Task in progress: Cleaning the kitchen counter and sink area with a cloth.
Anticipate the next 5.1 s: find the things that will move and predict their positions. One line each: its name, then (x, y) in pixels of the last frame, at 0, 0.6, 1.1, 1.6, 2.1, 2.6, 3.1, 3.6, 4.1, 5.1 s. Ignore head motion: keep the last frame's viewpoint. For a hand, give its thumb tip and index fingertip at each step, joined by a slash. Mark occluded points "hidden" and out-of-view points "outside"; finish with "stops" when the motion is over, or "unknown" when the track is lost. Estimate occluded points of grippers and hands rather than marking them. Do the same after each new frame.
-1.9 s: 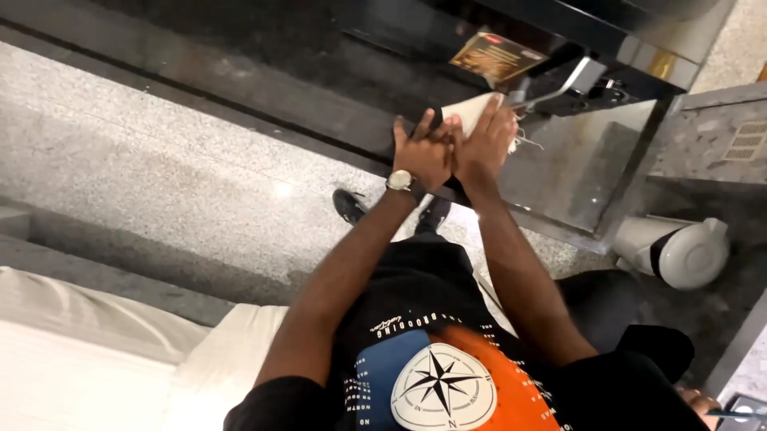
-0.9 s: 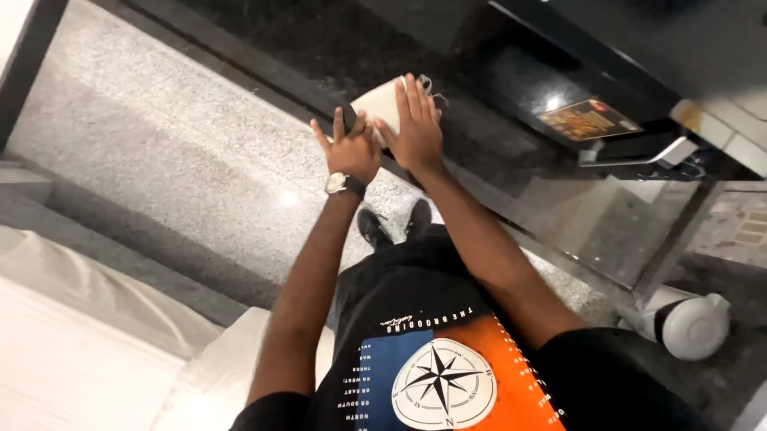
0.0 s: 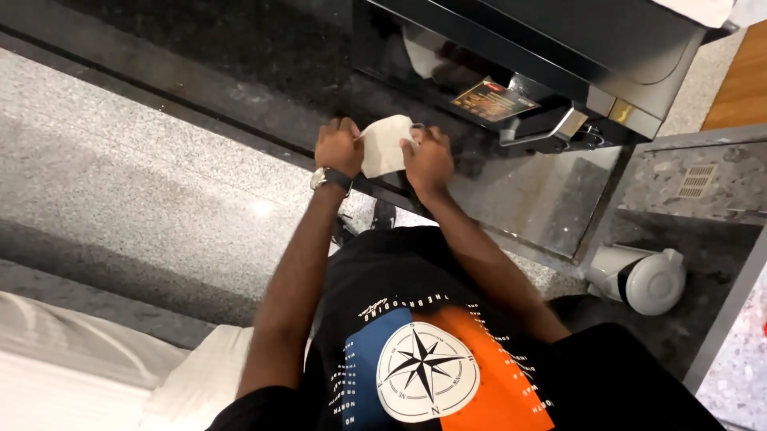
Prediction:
small folded white cloth: (386, 145) (374, 136) (377, 140) (378, 137) (377, 135) (378, 128) (377, 126) (378, 151) (351, 174) (184, 108)
left hand: (360, 138)/(353, 131) (350, 163)/(346, 137) (370, 177)/(367, 170) (366, 144)/(358, 130) (381, 165)/(374, 151) (368, 138)/(364, 129) (366, 133)/(360, 129) (364, 149)/(357, 141) (334, 162)/(323, 148) (191, 129)/(163, 92)
right hand: (403, 141)/(413, 136) (387, 162)/(380, 160) (403, 168)/(402, 161) (399, 147)/(401, 133) (395, 156)/(395, 147) (397, 137)/(403, 125) (378, 159)/(374, 139) (389, 137)/(386, 133) (358, 166)/(354, 155) (190, 134)/(164, 91)

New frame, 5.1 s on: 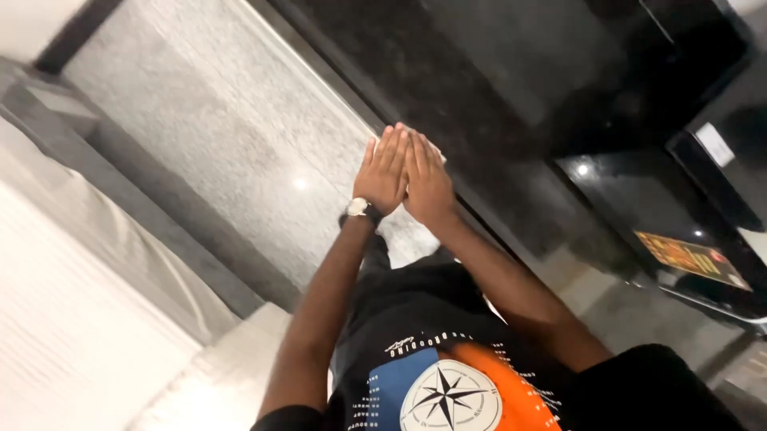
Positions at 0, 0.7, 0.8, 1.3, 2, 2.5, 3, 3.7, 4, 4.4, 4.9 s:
small folded white cloth: (413, 151) outside outside outside (432, 67) (455, 129) (548, 103) outside outside (433, 6) (482, 96)
left hand: (406, 168)/(403, 130) outside outside outside (400, 67)/(437, 50) (412, 92)/(454, 89) (472, 106)/(510, 102) outside outside outside (450, 67)/(475, 64)
right hand: (405, 173)/(410, 133) (243, 17)/outside outside outside (420, 79)/(452, 61) (456, 141)/(465, 166) (549, 86)/(574, 105) outside outside (406, 1)/outside (482, 110)/(489, 110)

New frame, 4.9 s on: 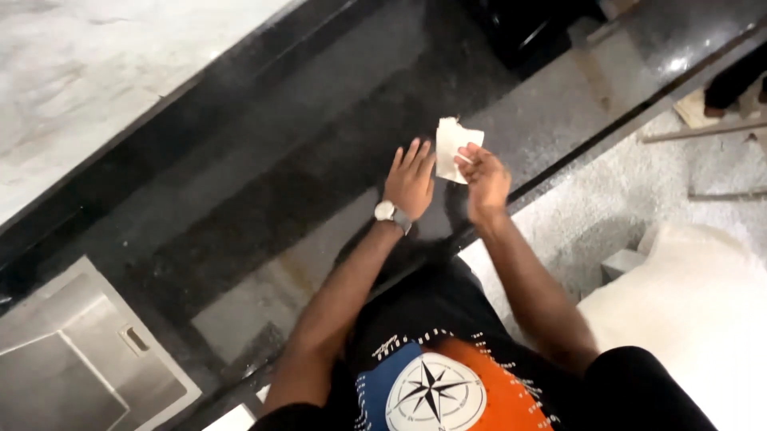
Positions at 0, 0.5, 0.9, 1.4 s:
small folded white cloth: (457, 151) (467, 98) (403, 9) (271, 82)
left hand: (430, 180)/(432, 157) (451, 116)/(455, 85) (408, 33)/(396, 0) (284, 99)/(258, 86)
right hand: (474, 156)/(469, 145) (463, 123)/(477, 103) (409, 32)/(409, 4) (282, 96)/(268, 66)

